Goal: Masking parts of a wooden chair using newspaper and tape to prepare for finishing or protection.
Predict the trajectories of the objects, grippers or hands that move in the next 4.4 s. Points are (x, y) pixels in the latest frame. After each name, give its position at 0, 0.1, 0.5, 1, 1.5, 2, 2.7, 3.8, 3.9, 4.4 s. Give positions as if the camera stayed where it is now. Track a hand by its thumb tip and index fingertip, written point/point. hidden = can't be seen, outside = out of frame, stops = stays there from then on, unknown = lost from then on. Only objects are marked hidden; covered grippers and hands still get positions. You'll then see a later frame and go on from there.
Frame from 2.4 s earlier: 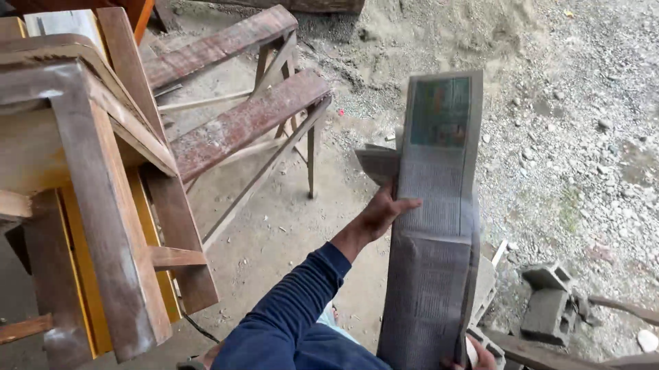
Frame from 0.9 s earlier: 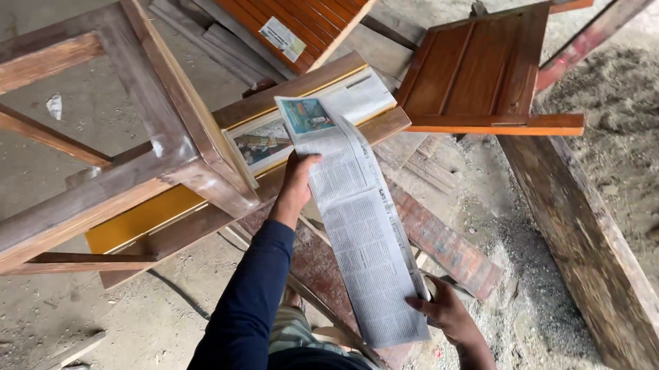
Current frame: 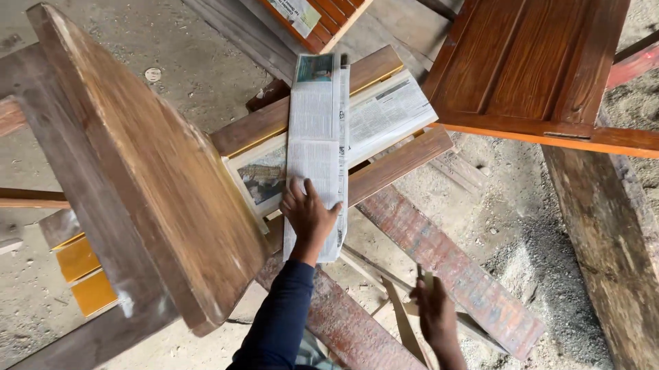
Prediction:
folded newspaper with blue advert: (314, 149) (312, 146) (312, 148) (311, 148) (314, 150) (292, 137) (314, 157) (324, 232) (328, 236) (357, 324)
folded newspaper with comics: (343, 154) (343, 152) (347, 178) (347, 178) (347, 178) (347, 178) (347, 178) (330, 149) (334, 148) (315, 143)
metal try square: (420, 275) (431, 287) (458, 266) (438, 234) (444, 241) stops
roll of masking tape: (428, 283) (443, 296) (441, 305) (458, 273) (495, 293) (496, 299) stops
left hand: (336, 201)/(303, 174) (336, 208)/(304, 179) (335, 230)/(306, 195) (314, 221)/(307, 223) (310, 222)/(305, 217) (289, 197)/(288, 178) (335, 231)/(330, 232) (354, 247)/(323, 232) (354, 258)/(334, 241) (404, 343)/(398, 318)
right hand: (418, 283)/(418, 285) (431, 301)/(434, 297) (432, 327)/(424, 309) (459, 286)/(442, 270) (475, 304)/(482, 291) (394, 274)/(401, 261) (351, 215)/(361, 214) (366, 326)/(373, 316) (370, 341)/(381, 329) outside

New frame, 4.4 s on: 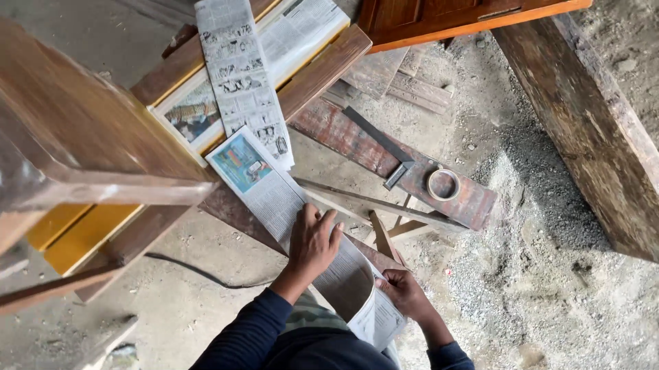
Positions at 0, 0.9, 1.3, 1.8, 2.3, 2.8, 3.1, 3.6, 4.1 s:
folded newspaper with blue advert: (301, 228) (319, 257) (329, 260) (341, 265) (357, 274) (350, 265) (339, 257) (338, 254) (340, 251)
metal try square: (383, 142) (380, 140) (426, 218) (503, 331) (482, 340) (461, 321) (448, 310) (439, 300) (439, 296)
left hand: (339, 228)/(330, 209) (361, 274)/(325, 247) (379, 283)/(353, 266) (429, 332)/(419, 322) (431, 336)/(425, 333) (433, 333)/(427, 329) (425, 322)/(413, 316) (405, 270)/(363, 268) (415, 271)/(365, 262)
right hand: (376, 282)/(381, 286) (397, 190)/(387, 175) (498, 245)/(499, 239) (557, 301)/(551, 309) (530, 305)/(528, 316) (502, 287)/(494, 299) (484, 271)/(470, 287) (459, 263)/(451, 275) (455, 262)/(451, 275)

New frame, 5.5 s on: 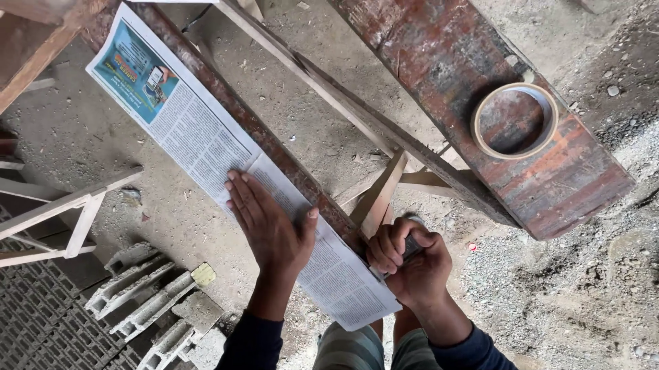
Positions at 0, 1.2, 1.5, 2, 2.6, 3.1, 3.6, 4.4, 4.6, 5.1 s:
folded newspaper with blue advert: (239, 175) (229, 173) (239, 176) (241, 170) (239, 166) (251, 175) (248, 162) (253, 171) (256, 173) (266, 187)
metal try square: (383, 267) (360, 255) (323, 209) (307, 186) (275, 141) (279, 138) (276, 129) (256, 101) (253, 61) (268, 89)
left hand: (313, 204)/(239, 175) (316, 215)/(246, 172) (303, 197)/(241, 157) (265, 138)/(202, 104) (259, 136)/(199, 98) (222, 76)/(164, 51) (223, 72)/(164, 48) (203, 54)/(149, 35) (202, 55)/(148, 36) (198, 72)/(154, 41)
right hand: (418, 228)/(402, 252) (418, 214)/(403, 237) (367, 169)/(351, 192) (349, 144)/(336, 166) (315, 92)/(303, 117) (316, 92)/(306, 116) (332, 84)/(326, 106) (306, 50)/(301, 76) (359, 47)/(347, 79) (360, 67)/(351, 93)

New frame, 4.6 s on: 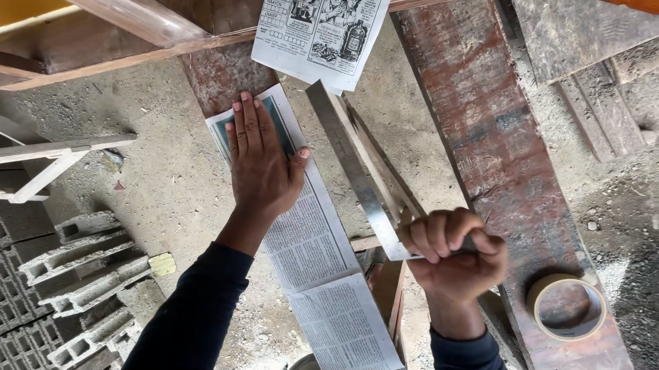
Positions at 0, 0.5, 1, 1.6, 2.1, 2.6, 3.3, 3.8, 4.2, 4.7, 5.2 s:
metal try square: (362, 185) (360, 205) (358, 205) (360, 200) (367, 207) (399, 276) (407, 345) (404, 354) (410, 352) (409, 345) (411, 350)
left hand: (305, 146)/(252, 103) (287, 149)/(256, 109) (277, 147)/(260, 110) (266, 161)/(287, 126) (308, 136)/(251, 84) (328, 263)/(355, 243) (329, 300)/(359, 289) (329, 300)/(354, 283) (327, 296)/(358, 280) (327, 292)/(354, 281) (326, 288)/(355, 281)
right hand: (479, 231)/(455, 250) (460, 227)/(442, 244) (454, 217)/(439, 234) (455, 215)/(441, 233) (465, 225)/(450, 242) (506, 358)/(493, 366) outside outside outside outside outside

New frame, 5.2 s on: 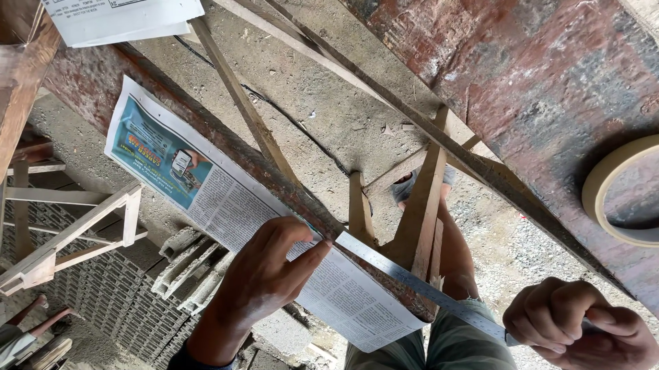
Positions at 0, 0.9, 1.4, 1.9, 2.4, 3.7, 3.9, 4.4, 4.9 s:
folded newspaper with blue advert: (276, 242) (272, 239) (269, 237) (269, 237) (267, 237) (299, 253) (294, 260) (291, 252) (289, 264)
metal try square: (432, 294) (427, 281) (429, 287) (429, 288) (426, 285) (370, 257) (339, 220) (304, 177) (473, 202)
left hand: (309, 257)/(331, 241) (300, 254)/(331, 241) (310, 259)/(327, 245) (310, 261)/(324, 246) (310, 261)/(322, 247) (363, 290)/(356, 280) (230, 180)/(192, 157) (225, 137)/(159, 96) (226, 148)/(146, 111)
right hand: (600, 301)/(578, 336) (586, 279)/(568, 307) (595, 285)/(580, 315) (597, 286)/(581, 316) (591, 283)/(575, 311) (446, 204)/(431, 238) (404, 168)/(391, 201) (338, 100)/(332, 141) (534, 368)/(570, 357)

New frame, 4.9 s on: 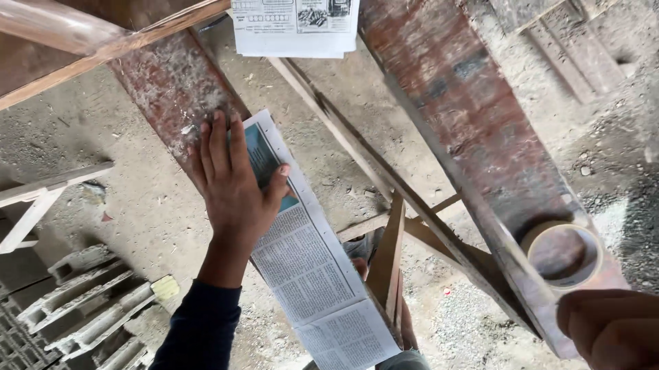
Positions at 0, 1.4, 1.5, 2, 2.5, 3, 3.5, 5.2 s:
folded newspaper with blue advert: (309, 272) (259, 289) (238, 284) (228, 243) (194, 216) (198, 225) (215, 213) (318, 251)
metal try square: (492, 228) (483, 102) stops
left hand: (285, 163)/(228, 115) (224, 218)/(186, 221) (210, 216)/(173, 214) (100, 208)/(135, 174) (184, 211)/(185, 191) (113, 188)/(133, 186) (120, 169)/(132, 173) (232, 191)/(264, 175)
right hand: (544, 307)/(552, 313) (244, 200)/(245, 174) (252, 188)/(239, 188) (270, 168)/(283, 176) (209, 198)/(210, 189) (280, 146)/(279, 129) (279, 195)/(285, 181) unknown

